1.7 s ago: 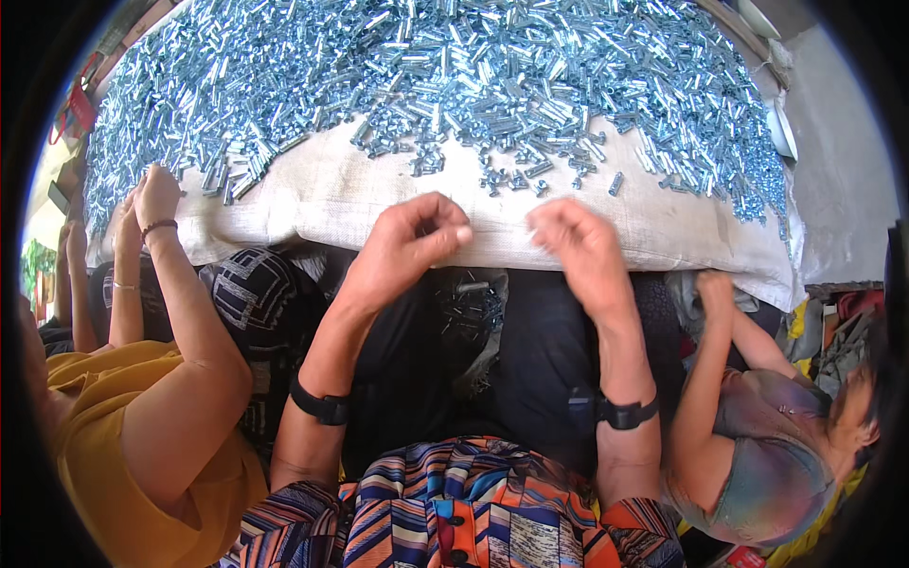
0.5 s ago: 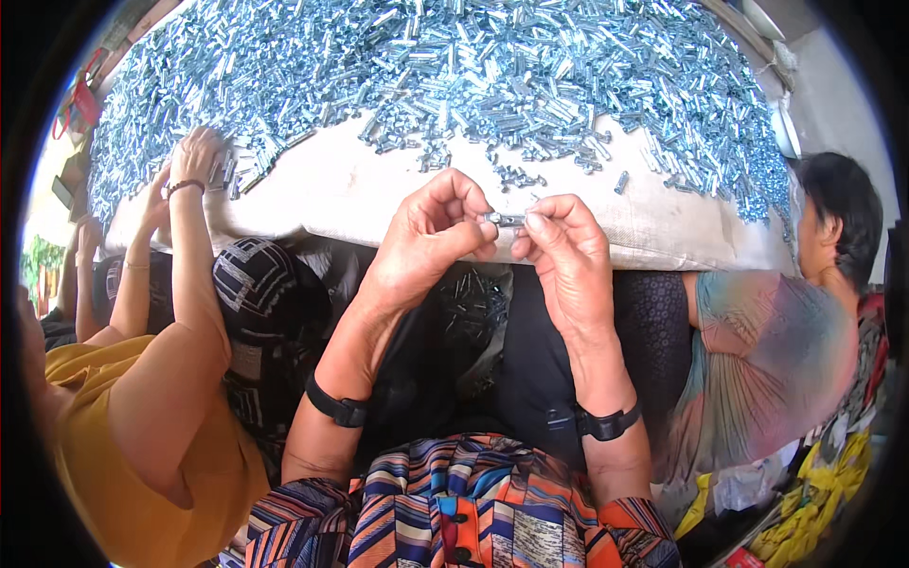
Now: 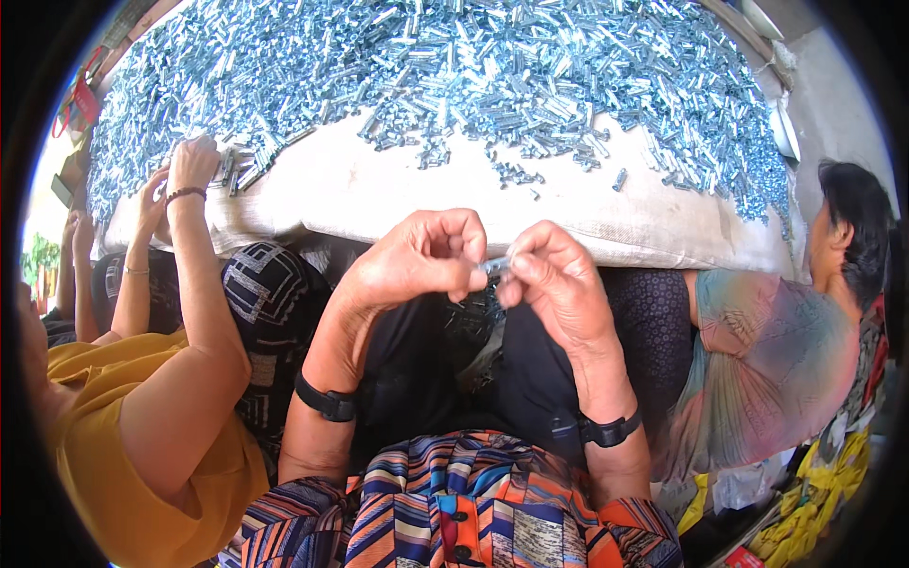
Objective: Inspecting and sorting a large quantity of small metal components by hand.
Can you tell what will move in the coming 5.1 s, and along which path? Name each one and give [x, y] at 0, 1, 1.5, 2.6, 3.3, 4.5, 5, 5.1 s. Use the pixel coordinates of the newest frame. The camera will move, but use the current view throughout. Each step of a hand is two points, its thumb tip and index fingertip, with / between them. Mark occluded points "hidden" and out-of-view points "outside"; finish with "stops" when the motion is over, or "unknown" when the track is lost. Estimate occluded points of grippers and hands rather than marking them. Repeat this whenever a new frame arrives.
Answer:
small metal sleeve: hidden [543, 151] [544, 178] [510, 265] hidden hidden hidden hidden
small metal cone nut: hidden hidden [483, 184] [499, 265] hidden hidden hidden hidden
small metal sleeve: hidden hidden hidden hidden [544, 148] [521, 197] [513, 218] [511, 232]
small metal cone nut: hidden hidden hidden hidden hidden [501, 199] [500, 219] [501, 233]
left hand: [483, 277]/[472, 260] [499, 197]/[479, 181] [478, 187]/[482, 183] [495, 255]/[499, 255] [471, 169]/[466, 157] [491, 198]/[505, 193] [490, 222]/[493, 218] [494, 232]/[496, 229]
right hand: [521, 254]/[519, 254] [552, 159]/[555, 149] [565, 196]/[560, 185] [531, 262]/[530, 266] [556, 154]/[557, 144] [545, 196]/[540, 190] [537, 215]/[530, 216] [534, 225]/[525, 228]

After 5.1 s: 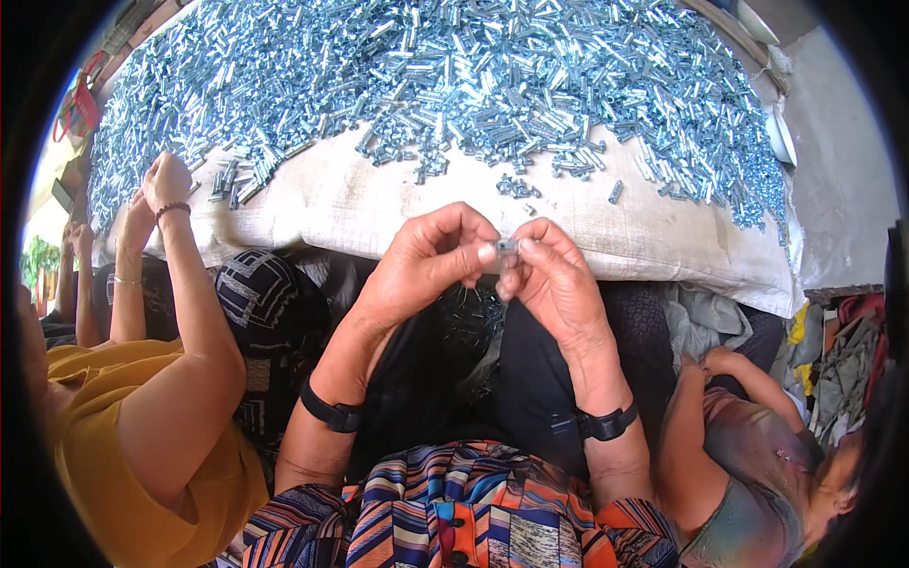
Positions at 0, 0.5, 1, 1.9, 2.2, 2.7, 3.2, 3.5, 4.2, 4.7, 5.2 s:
small metal sleeve: [507, 247] [470, 307] hidden hidden hidden hidden hidden hidden hidden hidden hidden
small metal sleeve: hidden hidden hidden [510, 229] [506, 235] [502, 285] hidden hidden hidden hidden hidden
small metal sleeve: hidden hidden hidden hidden hidden hidden hidden [556, 165] [543, 200] [520, 230] [516, 256]
small metal cone nut: hidden hidden hidden hidden hidden hidden hidden hidden [487, 184] [502, 228] [502, 257]
left hand: [490, 247]/[492, 244] [467, 277]/[470, 276] [502, 198]/[494, 184] [488, 229]/[494, 223] [485, 236]/[493, 229] [495, 290]/[486, 282] [478, 220]/[476, 221] [492, 180]/[492, 173] [485, 196]/[484, 181] [493, 228]/[498, 222] [497, 262]/[493, 255]
right hand: [530, 239]/[522, 243] [507, 259]/[503, 260] [544, 155]/[532, 145] [527, 227]/[517, 224] [525, 236]/[515, 232] [519, 275]/[509, 278] [562, 203]/[564, 194] [568, 169]/[566, 158] [562, 192]/[556, 182] [545, 227]/[541, 225] [540, 247]/[534, 251]

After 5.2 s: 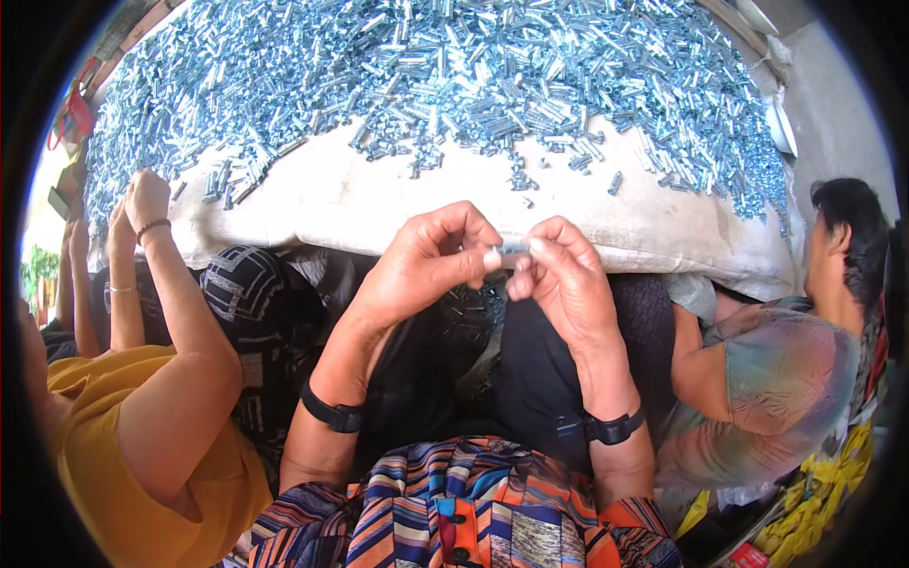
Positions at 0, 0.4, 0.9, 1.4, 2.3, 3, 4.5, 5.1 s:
small metal sleeve: [514, 250] [502, 298] hidden hidden hidden hidden hidden hidden
small metal cone nut: [500, 251] [492, 303] hidden hidden hidden hidden hidden hidden
small metal sleeve: hidden hidden hidden [565, 153] [520, 233] [483, 305] hidden hidden
small metal sleeve: hidden hidden hidden hidden hidden hidden [534, 233] [511, 255]
small metal cone nut: hidden hidden hidden hidden hidden hidden [502, 230] [497, 255]
left hand: [495, 256]/[491, 249] [488, 303]/[483, 291] [493, 189]/[491, 184] [501, 187]/[492, 182] [501, 234]/[505, 230] [487, 284]/[487, 269] [494, 229]/[503, 215] [488, 249]/[491, 248]
right hand: [539, 240]/[532, 244] [523, 276]/[520, 287] [575, 157]/[576, 154] [567, 159]/[565, 149] [545, 227]/[542, 230] [525, 266]/[520, 267] [558, 237]/[545, 230] [537, 259]/[526, 252]

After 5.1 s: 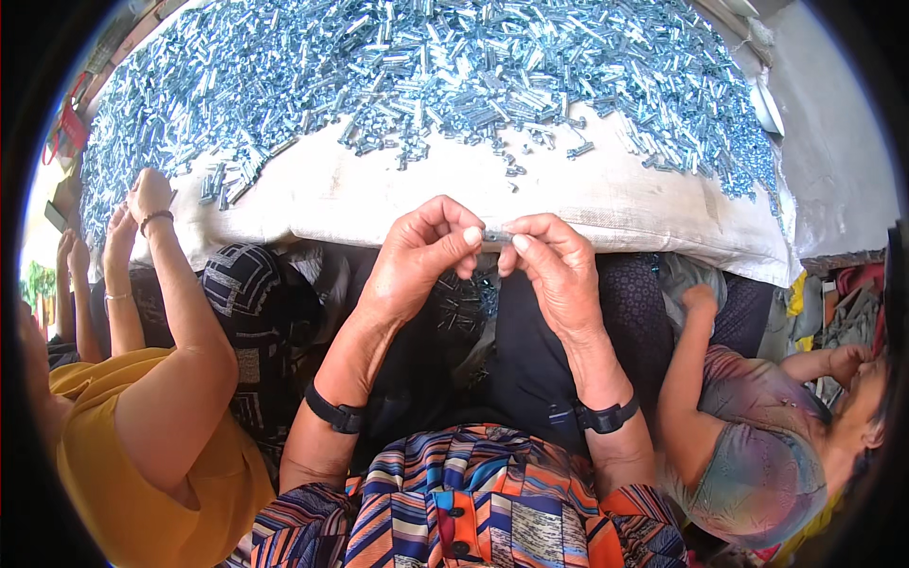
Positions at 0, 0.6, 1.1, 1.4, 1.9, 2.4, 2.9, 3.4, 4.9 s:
small metal sleeve: [497, 237] [475, 267] hidden hidden hidden hidden hidden hidden hidden
small metal sleeve: [579, 151] [579, 151] [579, 151] [596, 155] [536, 188] [499, 217] [499, 221] [494, 246] hidden
small metal cone nut: hidden hidden hidden hidden [487, 199] [485, 211] [491, 221] hidden hidden
left hand: [474, 230]/[477, 230] [479, 228]/[467, 229] [512, 188]/[493, 180] [492, 183]/[488, 176] [479, 198]/[483, 195] [470, 207]/[476, 204] [478, 218]/[482, 218] [480, 259]/[481, 257] [494, 191]/[494, 195]
right hand: [522, 239]/[511, 232] [560, 200]/[557, 193] [584, 152]/[592, 149] [582, 160]/[586, 154] [542, 198]/[539, 194] [512, 232]/[504, 214] [525, 217]/[527, 209] [515, 250]/[509, 254] [511, 210]/[512, 188]

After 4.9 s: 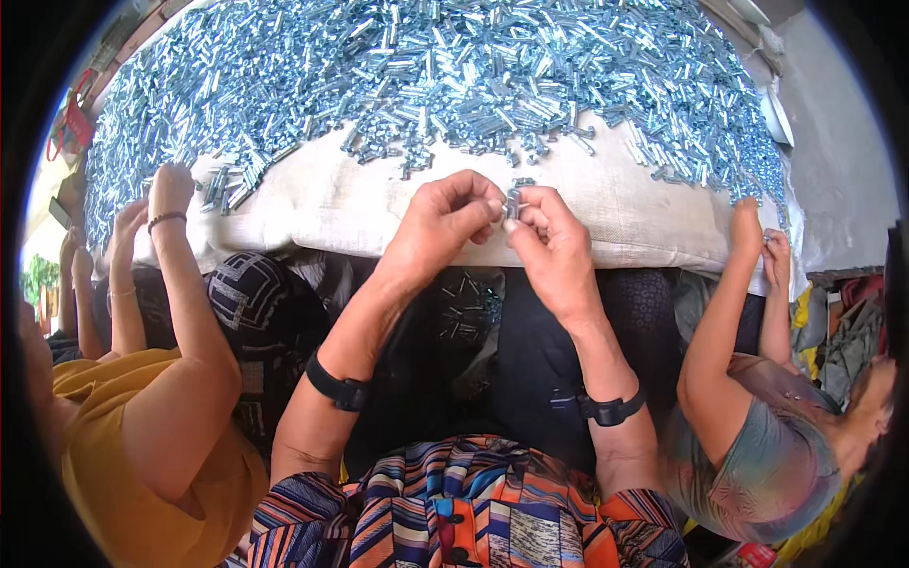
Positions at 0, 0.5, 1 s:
small metal sleeve: [513, 204] [509, 232] [503, 238]
left hand: [496, 203]/[496, 207] [488, 231]/[492, 229] [482, 242]/[483, 238]
right hand: [513, 222]/[515, 200] [533, 223]/[529, 226] [525, 233]/[522, 237]

